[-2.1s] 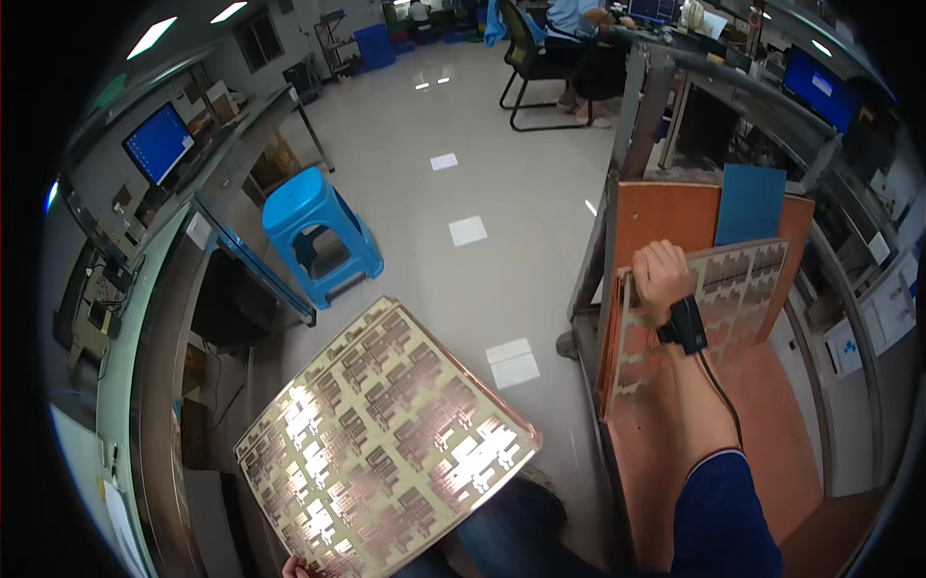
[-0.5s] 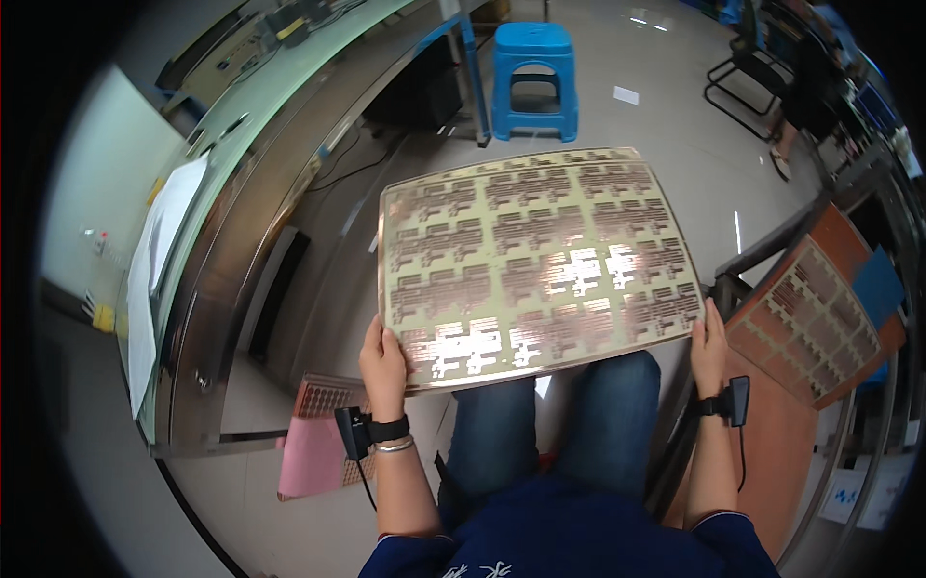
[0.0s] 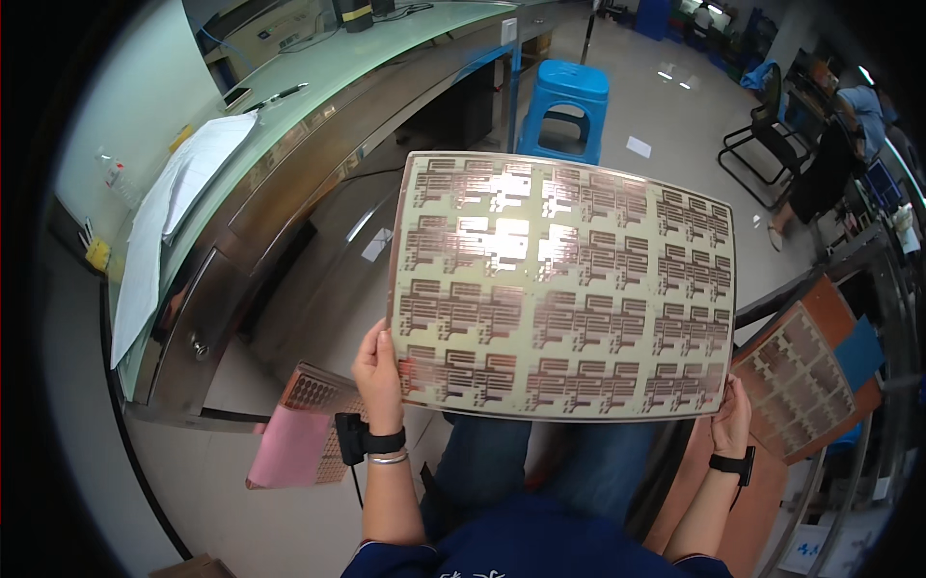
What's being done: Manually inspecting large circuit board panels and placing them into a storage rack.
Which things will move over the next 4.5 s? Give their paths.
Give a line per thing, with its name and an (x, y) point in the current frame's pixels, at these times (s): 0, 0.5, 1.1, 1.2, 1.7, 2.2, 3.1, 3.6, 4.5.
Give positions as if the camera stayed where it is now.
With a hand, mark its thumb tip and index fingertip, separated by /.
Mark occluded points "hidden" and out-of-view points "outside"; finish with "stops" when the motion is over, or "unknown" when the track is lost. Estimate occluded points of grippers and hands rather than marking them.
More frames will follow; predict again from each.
copper-patterned circuit board panel: (567, 286) (584, 327) (573, 316) (589, 329) (612, 301) (602, 335) (564, 350) (563, 371) (559, 309)
left hand: (384, 334)/(390, 319) (345, 321)/(384, 288) (464, 364)/(487, 351) (467, 360)/(492, 353) (443, 359)/(478, 336) (425, 353)/(432, 336) (351, 343)/(364, 331) (350, 303)/(390, 288) (479, 380)/(488, 357)
right hand: (739, 379)/(725, 370) (744, 402)/(733, 382) (762, 393)/(732, 362) (760, 381)/(727, 353) (719, 379)/(719, 351) (784, 401)/(776, 371) (761, 387)/(747, 357) (763, 363)/(757, 348) (722, 396)/(705, 373)

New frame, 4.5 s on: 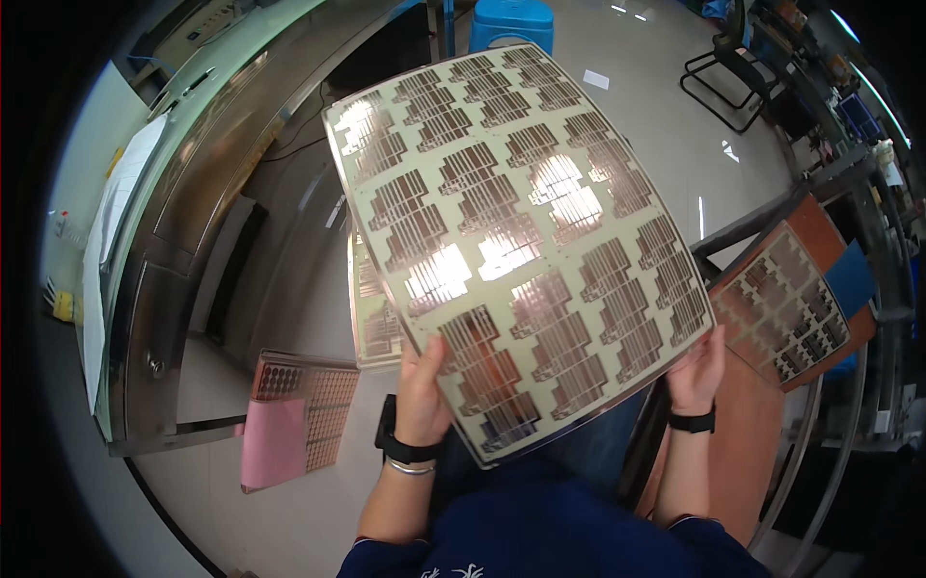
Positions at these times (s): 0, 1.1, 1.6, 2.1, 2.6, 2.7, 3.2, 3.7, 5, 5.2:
copper-patterned circuit board panel: (521, 246) (597, 268) (600, 183) (590, 235) (604, 234) (610, 238) (534, 325) (468, 291) (814, 210) (871, 315)
left hand: (433, 338)/(442, 310) (387, 332)/(416, 309) (409, 340)/(425, 307) (314, 335)/(326, 327) (301, 328)/(312, 322) (288, 332)/(300, 321) (297, 305)/(297, 282) (313, 322)/(353, 282) (358, 297)/(356, 265) (360, 295)/(356, 266)
right hand: (714, 327)/(691, 302) (701, 307)/(682, 282) (651, 317)/(648, 282) (780, 319)/(769, 286) (758, 330)/(752, 291) (752, 315)/(741, 282) (748, 269)/(731, 250) (707, 291)/(691, 271) (776, 372)/(780, 345) (791, 399)/(802, 387)

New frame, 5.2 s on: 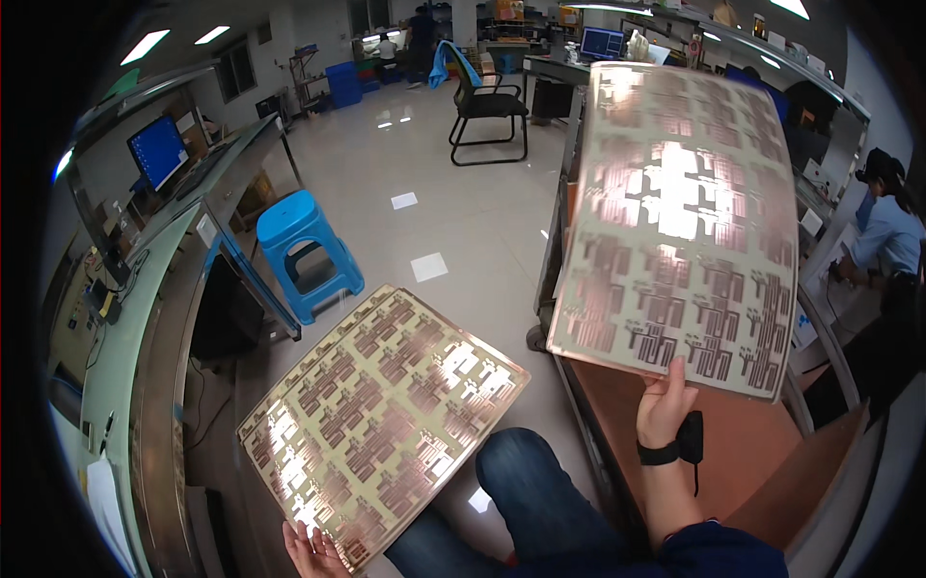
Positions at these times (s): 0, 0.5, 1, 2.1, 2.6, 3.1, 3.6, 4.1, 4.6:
copper-patterned circuit board panel: (680, 231) (744, 346) (636, 330) (580, 340) stops
copper-patterned circuit board panel: (376, 420) (376, 420) (376, 420) (359, 433) (359, 454) (348, 442) (389, 450) (366, 419) (394, 457)
left hand: (299, 541)/(288, 522) (298, 541)/(287, 521) (295, 548)/(285, 529) (303, 551)/(295, 531) (266, 574)/(269, 536) (331, 541)/(320, 514) (300, 542)/(310, 499) (329, 541)/(327, 518) (298, 567)/(302, 549)
right hand: (677, 362)/(682, 340) (693, 373)/(688, 364) (595, 338)/(623, 329) (556, 343)/(550, 329) (571, 371)/(547, 372) (571, 362)/(525, 366) (531, 384)/(508, 380) (569, 343)/(542, 335) (607, 329)/(568, 332)

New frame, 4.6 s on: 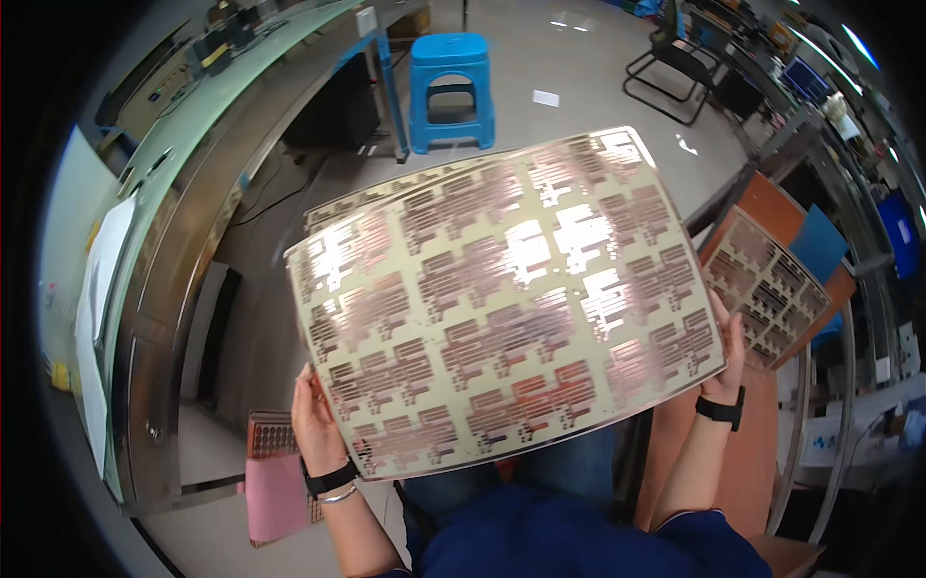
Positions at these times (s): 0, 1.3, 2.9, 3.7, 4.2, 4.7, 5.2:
copper-patterned circuit board panel: (506, 306) (459, 358) (485, 285) (492, 307) (522, 318) (492, 404) (458, 361)
left hand: (298, 381)/(314, 363) (282, 361)/(282, 342) (313, 377)/(349, 342) (303, 378)/(312, 362) (294, 381)/(307, 364) (244, 404)/(242, 376) (287, 371)/(289, 341)
right hand: (739, 312)/(703, 291) (703, 297)/(687, 270) (636, 309)/(624, 279) (725, 294)/(705, 260) (697, 295)/(679, 274) (736, 288)/(722, 275) (703, 292)/(674, 263)

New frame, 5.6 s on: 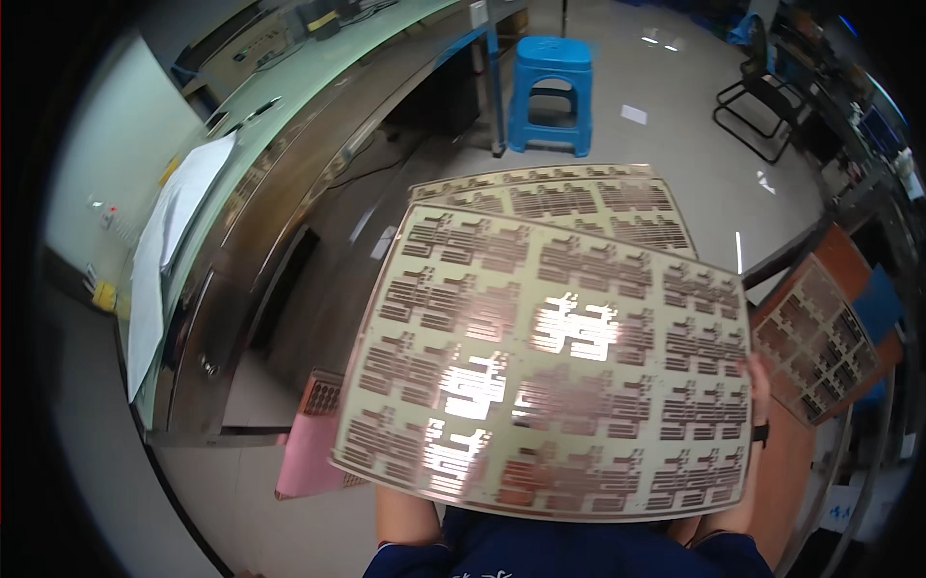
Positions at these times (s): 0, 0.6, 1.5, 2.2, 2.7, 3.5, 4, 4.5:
copper-patterned circuit board panel: (557, 366) (865, 292) (803, 339) stops
copper-patterned circuit board panel: (564, 207) (564, 207) (564, 207) (555, 285) stops
left hand: (389, 352)/(400, 324) (409, 346)/(419, 321) (399, 342)/(407, 319) (408, 349)/(402, 333) (408, 350)/(407, 340) (399, 342)/(397, 329) (406, 341)/(399, 330) (396, 356)/(393, 351)
right hand: (751, 349)/(718, 341) (846, 433)/(855, 409) (754, 353)/(760, 356) (694, 331)/(702, 309) (702, 331)/(708, 315) (698, 342)/(703, 323) (721, 329)/(720, 315) (717, 334)/(720, 317)

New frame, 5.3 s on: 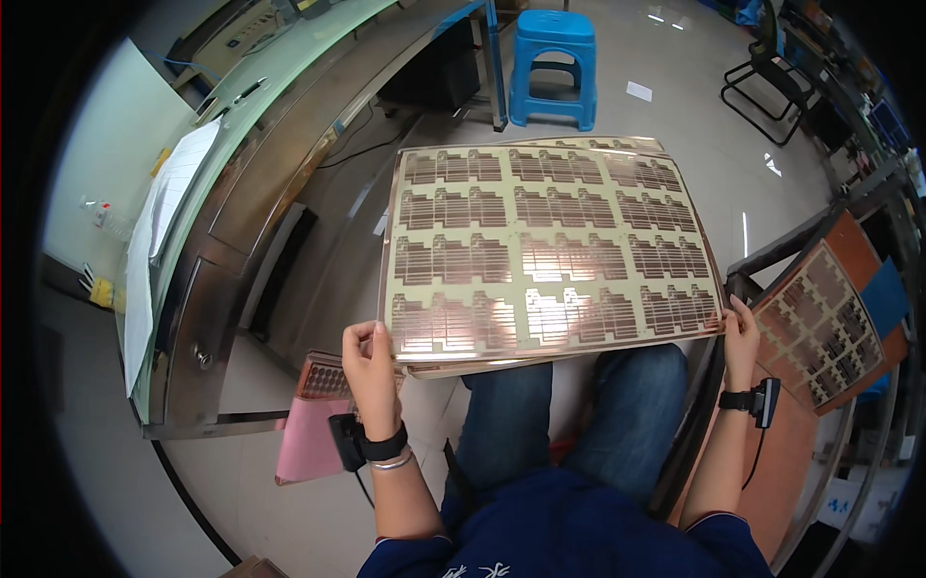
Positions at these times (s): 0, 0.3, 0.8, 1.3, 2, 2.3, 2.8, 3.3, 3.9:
copper-patterned circuit board panel: (553, 250) (560, 244) (595, 262) (592, 255) (594, 243) (592, 213) (629, 280) (654, 217) (635, 322)
left hand: (381, 326)/(383, 329) (398, 340)/(394, 319) (365, 338)/(373, 318) (347, 343)/(354, 319) (398, 336)/(409, 297) (494, 364)/(504, 318) (432, 342)/(463, 322) (437, 318)/(448, 294) (399, 321)/(414, 317)
right hand: (731, 312)/(732, 297) (743, 318)/(737, 304) (768, 344)/(750, 323) (759, 373)/(741, 341) (716, 355)/(708, 326) (727, 353)/(696, 345) (727, 335)/(714, 306) (727, 335)/(717, 313) (795, 391)/(786, 362)

